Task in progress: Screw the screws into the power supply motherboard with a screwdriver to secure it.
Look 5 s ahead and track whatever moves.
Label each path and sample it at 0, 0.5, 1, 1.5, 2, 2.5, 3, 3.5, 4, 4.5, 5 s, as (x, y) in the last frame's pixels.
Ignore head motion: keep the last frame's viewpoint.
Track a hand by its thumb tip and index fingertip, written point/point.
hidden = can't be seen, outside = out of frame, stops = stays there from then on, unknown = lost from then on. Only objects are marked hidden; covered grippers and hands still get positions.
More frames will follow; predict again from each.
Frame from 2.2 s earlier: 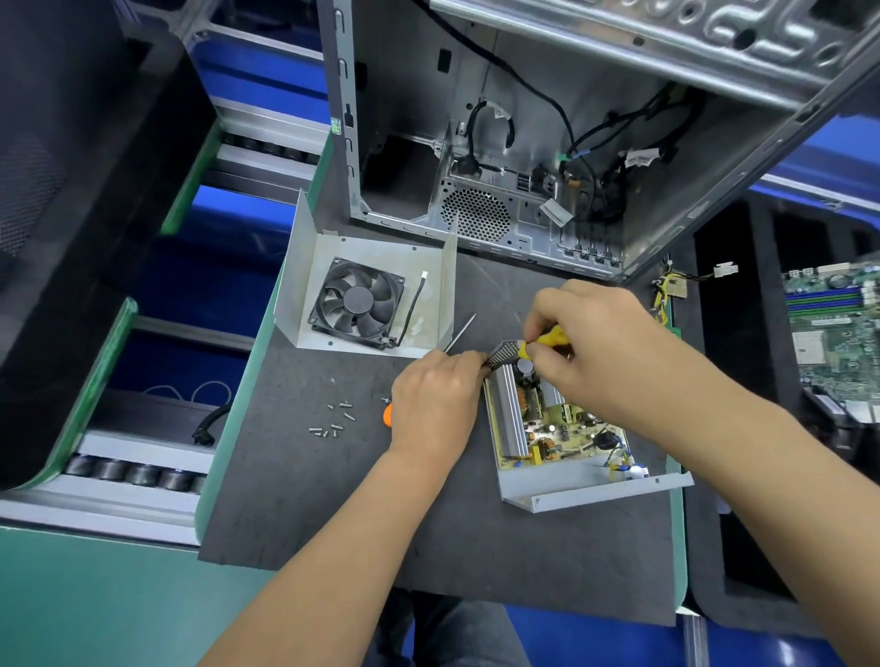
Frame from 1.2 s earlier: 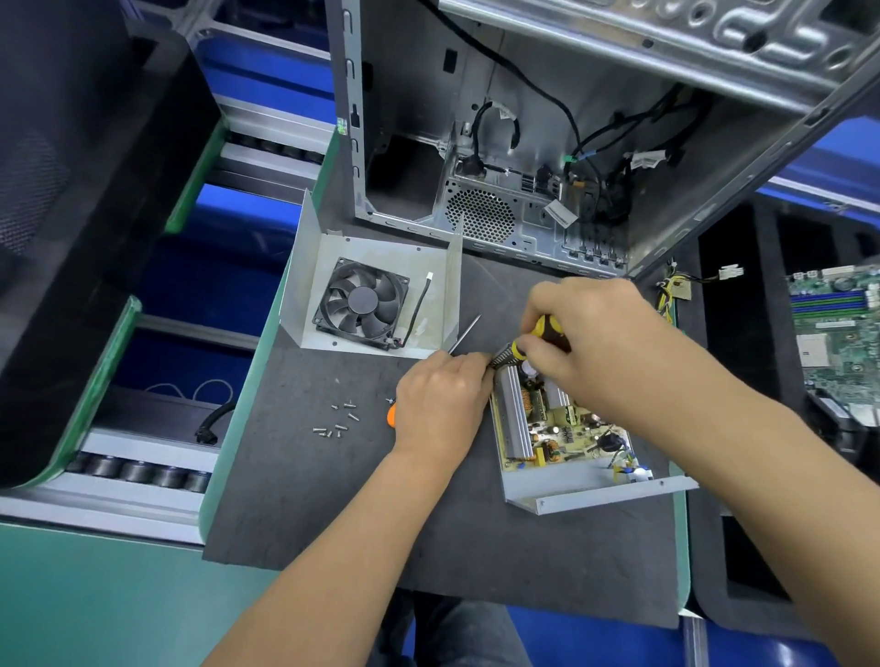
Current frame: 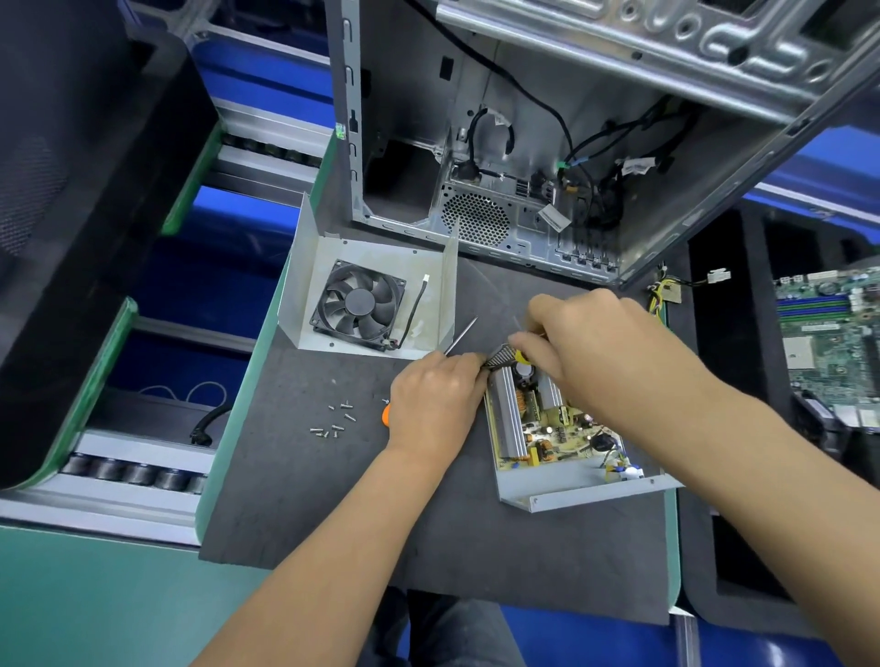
yellow and black screwdriver: (523, 355) (541, 352) (537, 347) (528, 350) (550, 349) (530, 349) (511, 348) (504, 349) (518, 360) (515, 352) (517, 341)
left hand: (478, 376)/(470, 373) (481, 379)/(475, 373) (463, 381)/(477, 367) (458, 381)/(475, 369) (459, 372)/(485, 346) (448, 369)/(467, 348) (393, 431)/(406, 418) (391, 425)/(402, 418) (390, 427)/(401, 419) (382, 424)/(392, 414) (283, 400)/(288, 381)
right hand: (511, 331)/(539, 330) (520, 358)/(548, 341) (512, 340)/(544, 330) (513, 350)/(524, 331) (514, 358)/(547, 341) (528, 356)/(540, 323) (529, 343)/(519, 329) (496, 339)/(517, 330) (515, 335)/(553, 349) (494, 331)/(542, 324) (523, 344)/(522, 319)

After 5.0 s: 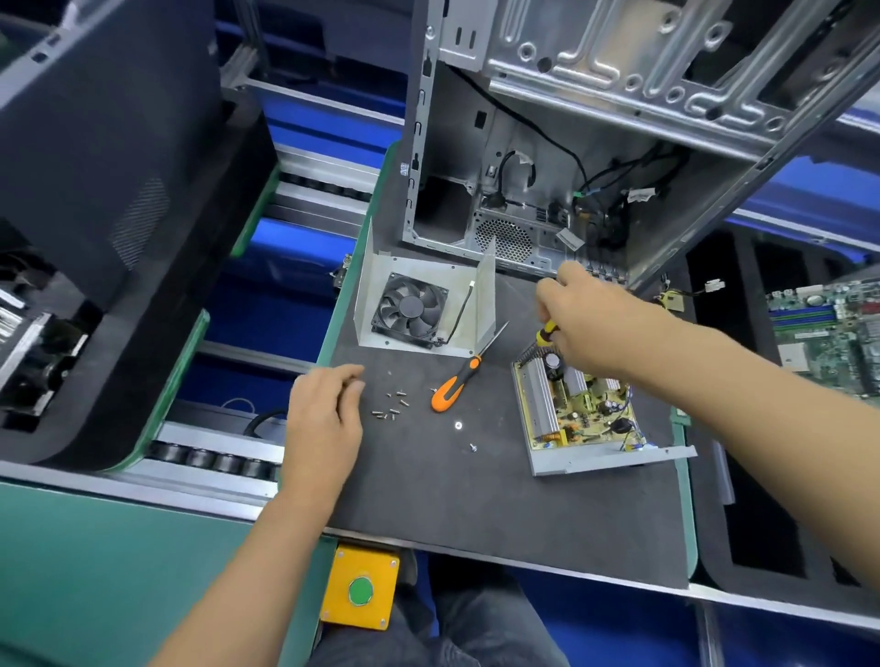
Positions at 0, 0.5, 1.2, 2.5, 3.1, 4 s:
yellow and black screwdriver: (547, 333) (544, 340) (557, 345) (547, 346) (552, 351) (549, 343)
left hand: (351, 385)/(355, 369) (465, 445)/(476, 433) (478, 444)/(480, 439) (475, 433)/(482, 426) stops
right hand: (553, 334)/(551, 315) (542, 328)/(555, 318) (567, 348)/(562, 336) (549, 330)/(563, 334) (539, 338)/(581, 332) (534, 319)/(581, 324)

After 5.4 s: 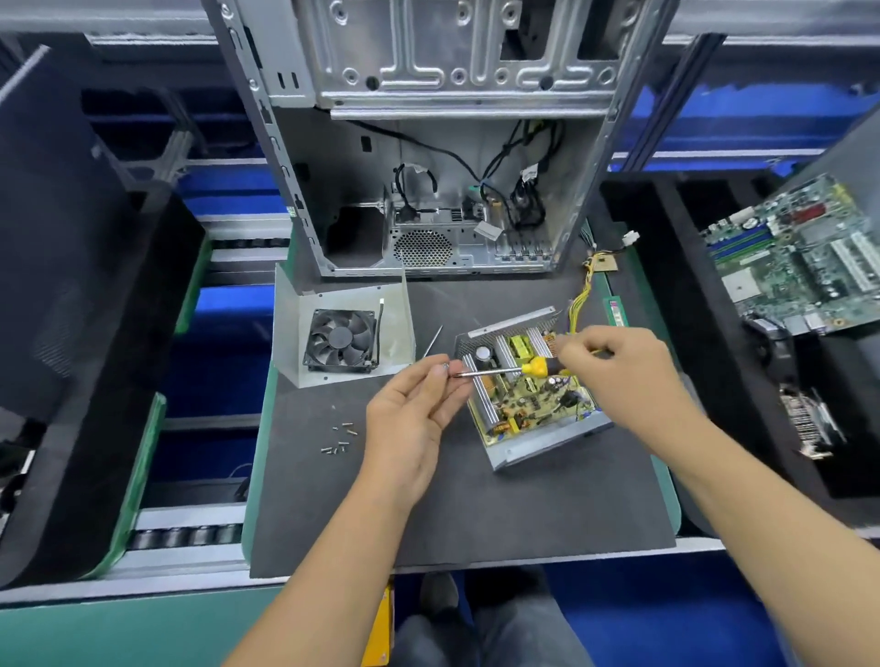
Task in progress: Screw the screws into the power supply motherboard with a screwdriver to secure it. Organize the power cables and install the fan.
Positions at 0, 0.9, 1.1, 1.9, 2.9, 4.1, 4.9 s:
yellow and black screwdriver: (533, 367) (561, 378) (580, 379) (681, 316) (625, 302) (597, 292) (597, 305)
small silver screw: (457, 374) (484, 373) (501, 366) (598, 323) hidden hidden hidden
left hand: (439, 372)/(447, 363) (479, 378)/(485, 366) (497, 368)/(502, 351) (497, 343)/(480, 342) (451, 411)/(452, 455) (451, 414)/(446, 457) (542, 269)/(534, 295)
right hand: (560, 339)/(567, 371) (577, 335)/(633, 395) (597, 373)/(602, 374) (708, 300)/(712, 308) (629, 292)/(634, 292) (590, 293)/(604, 289) (592, 293)/(620, 295)

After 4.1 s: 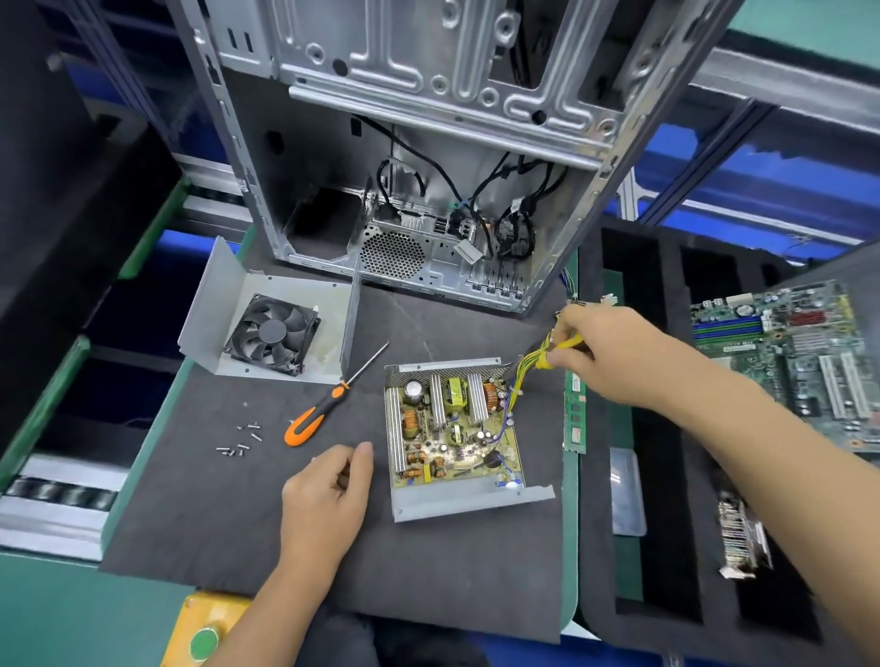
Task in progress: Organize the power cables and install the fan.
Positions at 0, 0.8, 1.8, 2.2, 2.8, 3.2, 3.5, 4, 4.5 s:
yellow and black screwdriver: (550, 356) (547, 369) (540, 396) (537, 407) (535, 397) (530, 394) (523, 394) (511, 394) (511, 384)
yellow power cable bundle: (539, 351) (539, 351) (562, 294) (543, 302) (528, 297) (524, 307) (509, 305) (519, 318) (504, 324)
left hand: (362, 447)/(346, 490) (488, 322)/(476, 345) (537, 338)/(520, 342) (529, 350)/(514, 363) (520, 332)/(492, 344) (523, 337)/(517, 354) (510, 322)/(480, 348) (525, 329)/(490, 345) (491, 339)/(463, 355)
right hand: (541, 355)/(559, 354) (545, 355)/(574, 365) (548, 375)/(535, 373) (566, 402)/(539, 394) (544, 393)/(549, 388) (539, 388)/(541, 380) (517, 378)/(529, 373) (518, 371)/(523, 366) (514, 370)/(517, 365)

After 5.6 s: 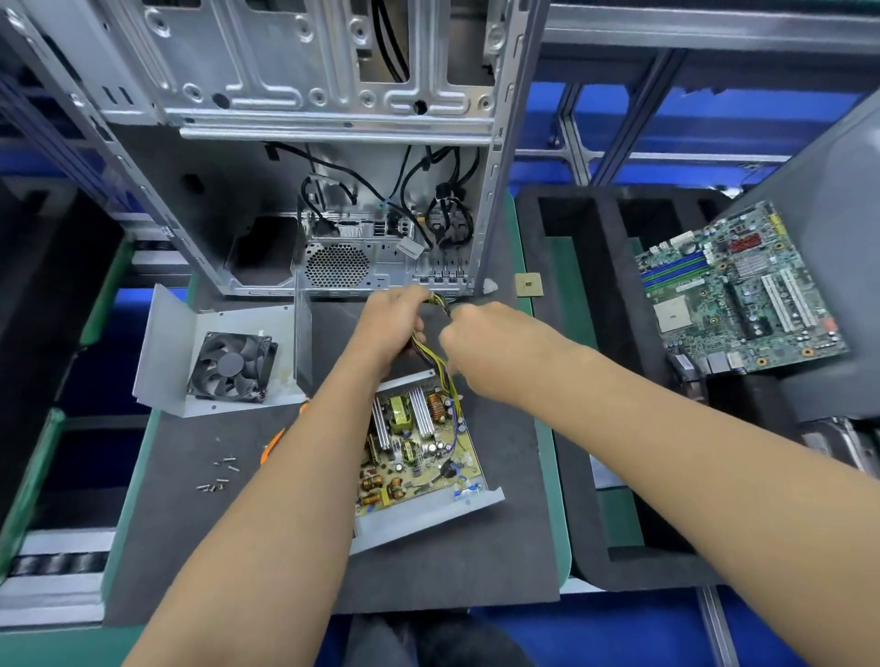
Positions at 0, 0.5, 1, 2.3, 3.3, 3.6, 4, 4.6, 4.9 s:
yellow and black screwdriver: hidden hidden (453, 365) (445, 365) (482, 387) stops
black cooling fan: (231, 366) (231, 366) (231, 366) (231, 366) (231, 366) (231, 366) (232, 395) (176, 373) (291, 366)
yellow power cable bundle: (429, 337) (400, 316) (390, 342) (404, 344) (392, 346) stops
left hand: (425, 291)/(421, 314) (399, 286)/(402, 305) (381, 307)/(361, 355) (421, 335)/(419, 323) (245, 385)/(250, 362) (235, 385)/(255, 309) (258, 362)/(270, 345) (234, 332)/(233, 315) (310, 325)/(330, 279)
right hand: (463, 350)/(454, 346) (459, 351)/(454, 348) (465, 356)/(464, 354) (438, 358)/(456, 339) (488, 373)/(500, 380) (506, 366)/(508, 363) (515, 369)/(513, 364) (418, 377)/(435, 363) (369, 383)/(392, 348)

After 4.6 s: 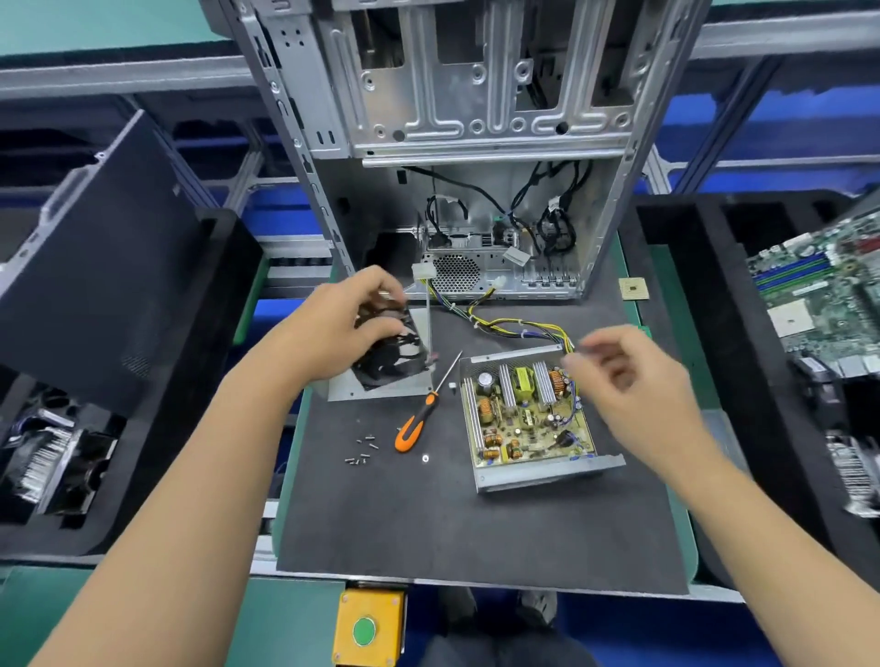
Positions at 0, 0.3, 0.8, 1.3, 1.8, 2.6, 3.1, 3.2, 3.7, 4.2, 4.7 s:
black cooling fan: (388, 344) (496, 337) (557, 424) (555, 439) (566, 427) hidden hidden hidden hidden hidden (587, 396)
left hand: (398, 322)/(402, 307) (472, 313)/(488, 275) (489, 421)/(513, 392) (520, 431)/(529, 406) (526, 426)/(508, 414) (507, 433)/(491, 437) (494, 464)/(506, 451) (501, 470)/(515, 460) (520, 471)/(532, 458) (575, 393)/(548, 402) (572, 367)/(537, 373)
right hand: (563, 360)/(577, 348) (532, 359)/(545, 331) (610, 389)/(600, 402) (615, 430)/(609, 435) (582, 425)/(566, 430) (608, 412)/(596, 414) (609, 407)/(598, 412) (608, 407)/(597, 412) (614, 407)/(601, 411) (606, 422)/(594, 422) (610, 419)/(591, 425)

